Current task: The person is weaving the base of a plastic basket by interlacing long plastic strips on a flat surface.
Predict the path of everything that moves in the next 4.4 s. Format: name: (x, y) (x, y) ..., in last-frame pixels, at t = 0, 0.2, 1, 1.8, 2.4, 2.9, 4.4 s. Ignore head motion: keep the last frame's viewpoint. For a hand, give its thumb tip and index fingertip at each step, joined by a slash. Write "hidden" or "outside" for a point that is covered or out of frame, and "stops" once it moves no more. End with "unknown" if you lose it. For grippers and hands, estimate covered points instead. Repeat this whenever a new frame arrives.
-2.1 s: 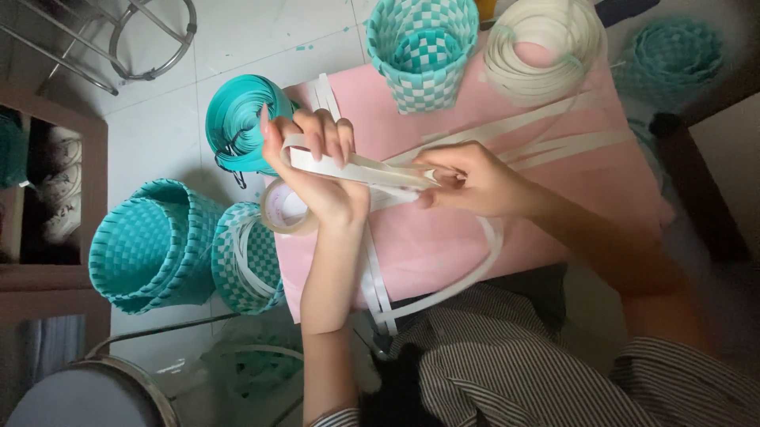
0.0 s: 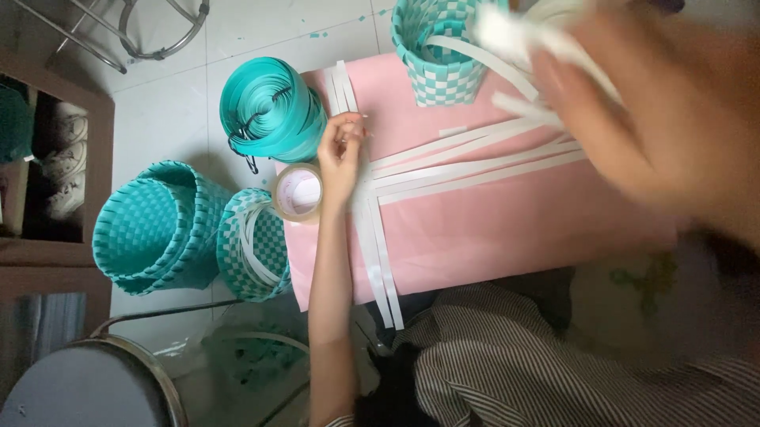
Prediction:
white plastic strip: hidden (593, 254) (510, 244) (510, 236) (496, 225) (497, 228) (454, 248)
left hand: (356, 129)/(360, 115) (366, 140)/(371, 124) (402, 174)/(407, 167) (407, 183)/(414, 172) (406, 178)/(414, 163) (405, 178)/(415, 166) (395, 174)/(412, 155)

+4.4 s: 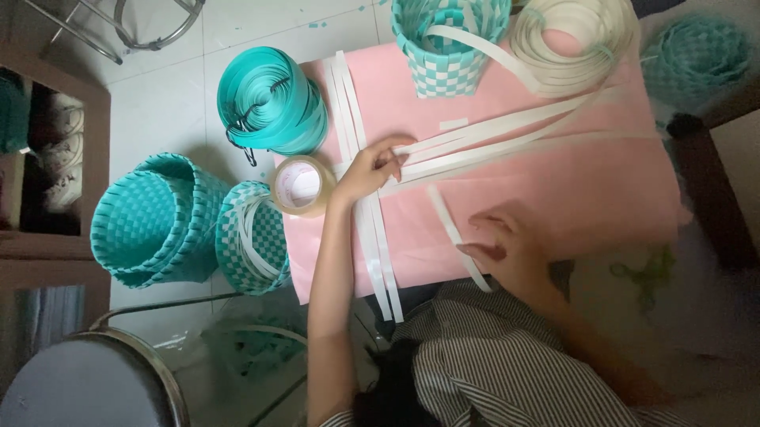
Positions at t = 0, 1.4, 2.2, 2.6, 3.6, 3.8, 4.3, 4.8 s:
white plastic strip: (457, 238) (518, 214) (502, 197) (488, 219) (462, 218) (457, 211) (431, 198) (392, 198)
left hand: (398, 163)/(415, 143) (410, 168)/(420, 152) (408, 167)/(417, 150) (408, 165)/(415, 141) (397, 164)/(426, 156) (392, 164)/(422, 151) (379, 154)/(402, 133) (319, 113)/(307, 86)
right hand: (459, 248)/(469, 220) (507, 199)/(505, 230) (496, 191)/(489, 195) (467, 186)/(462, 188) (455, 232)/(473, 222) (451, 239)/(468, 218) (443, 235)/(443, 216) (399, 217)/(393, 201)

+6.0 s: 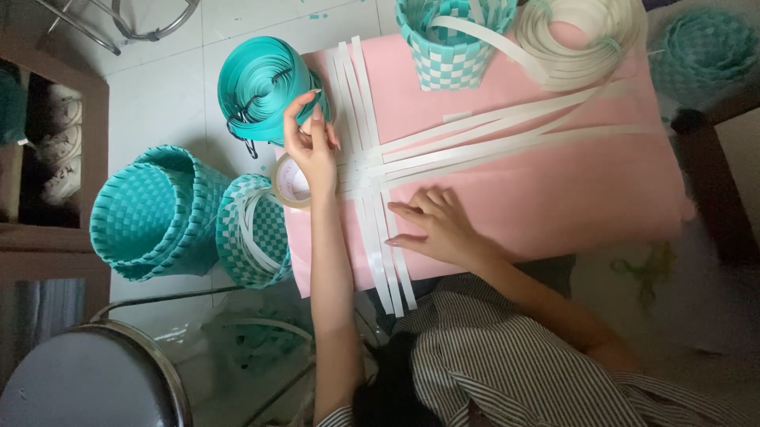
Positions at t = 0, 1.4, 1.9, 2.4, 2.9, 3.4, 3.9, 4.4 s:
white plastic strip: (384, 187) (382, 187) (382, 187) (390, 187) (460, 196) (501, 179) (537, 205) (537, 205)
left hand: (313, 106)/(307, 85) (343, 111)/(346, 98) (344, 113)/(347, 100) (344, 113)/(347, 100) (343, 112)/(347, 99) (347, 113)/(350, 100) (346, 113)/(348, 98) (332, 112)/(336, 94)
right hand: (391, 242)/(389, 207) (392, 235)/(388, 214) (393, 233)/(384, 209) (393, 229)/(393, 216) (478, 254)/(470, 238) (465, 231)/(462, 201) (492, 244)/(502, 225) (386, 279)/(380, 270)

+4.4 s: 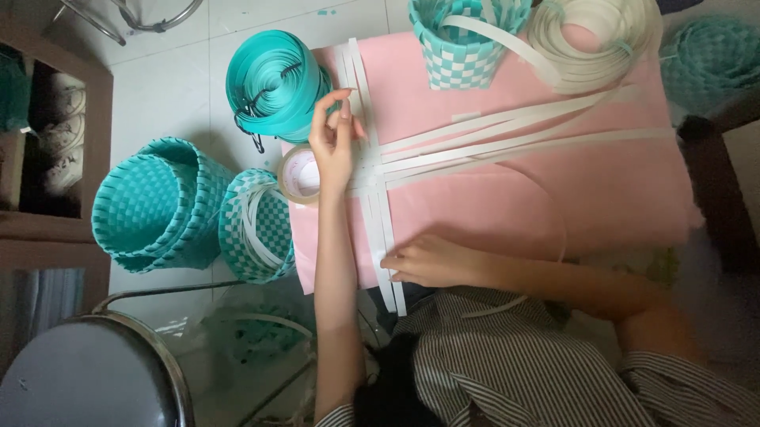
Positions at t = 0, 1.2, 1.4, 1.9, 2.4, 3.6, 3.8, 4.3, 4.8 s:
white plastic strip: (382, 196) (384, 197) (384, 197) (385, 197) (386, 192) (416, 113) (414, 109) (415, 113) (409, 127)
left hand: (344, 108)/(348, 91) (339, 109)/(343, 91) (340, 109)/(344, 92) (359, 126)/(358, 96) (362, 204)/(371, 171) (370, 195)/(371, 170) stops
right hand: (392, 278)/(386, 268) (395, 286)/(392, 273) (394, 286)/(394, 273) (398, 290)/(401, 275) (395, 293)/(402, 274) (399, 160)/(402, 159) (398, 148)/(401, 149) (393, 175)/(399, 173) (395, 141)/(392, 111)

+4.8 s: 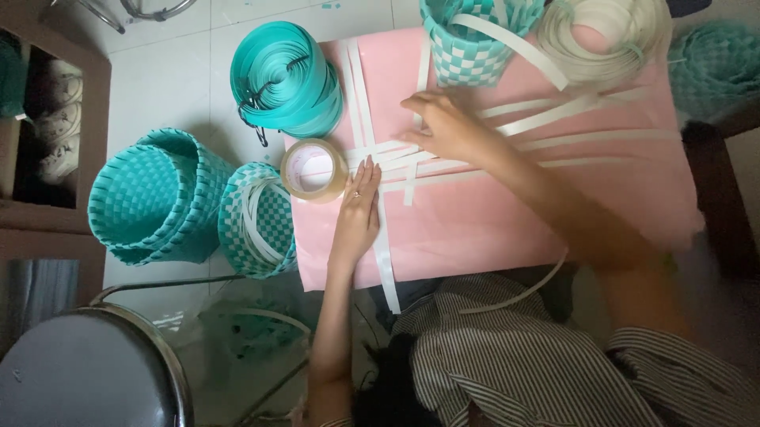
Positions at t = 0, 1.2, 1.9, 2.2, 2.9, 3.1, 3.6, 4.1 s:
white plastic strip: (417, 123) (383, 149) (386, 155) (391, 180) (389, 179) stops
left hand: (375, 194)/(380, 165) (401, 203)/(375, 165) (398, 203)/(377, 163) (398, 203)/(376, 164) (392, 200)/(379, 166) (401, 206)/(377, 166) (398, 208)/(377, 168) (404, 212)/(376, 168)
right hand: (404, 137)/(401, 107) (380, 165)/(386, 153) (391, 113)/(362, 91) (399, 132)/(362, 104) (379, 127)/(375, 107) (404, 123)/(377, 110) (371, 117)/(361, 95) (366, 132)/(357, 112)

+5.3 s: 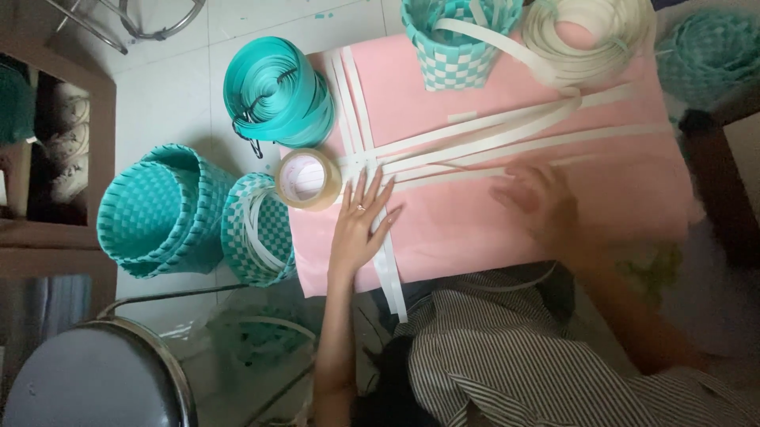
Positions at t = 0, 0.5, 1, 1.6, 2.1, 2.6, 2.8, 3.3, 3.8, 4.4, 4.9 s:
white plastic strip: (551, 266) (614, 213) (519, 241) (547, 218) (531, 224) (527, 217) (523, 215) (513, 203) (514, 184) (506, 200) (515, 195)
left hand: (401, 213)/(395, 177) (380, 203)/(377, 169) (402, 185)/(413, 175) (417, 174)/(428, 157) (418, 174)/(430, 155) (415, 173)/(427, 153) (415, 175)/(427, 155) (414, 175)/(426, 157) (415, 177)/(428, 159) (419, 179)/(426, 159) (421, 179)/(427, 157)
right hand: (494, 196)/(506, 175) (628, 219)/(612, 203) (528, 259)/(529, 222) (535, 205)/(533, 239) (521, 219)/(510, 245) (519, 202)/(504, 218) (515, 212)/(504, 205) (511, 198)/(503, 187) (496, 160)/(492, 161) (497, 159)/(488, 152) (494, 156)/(494, 141)

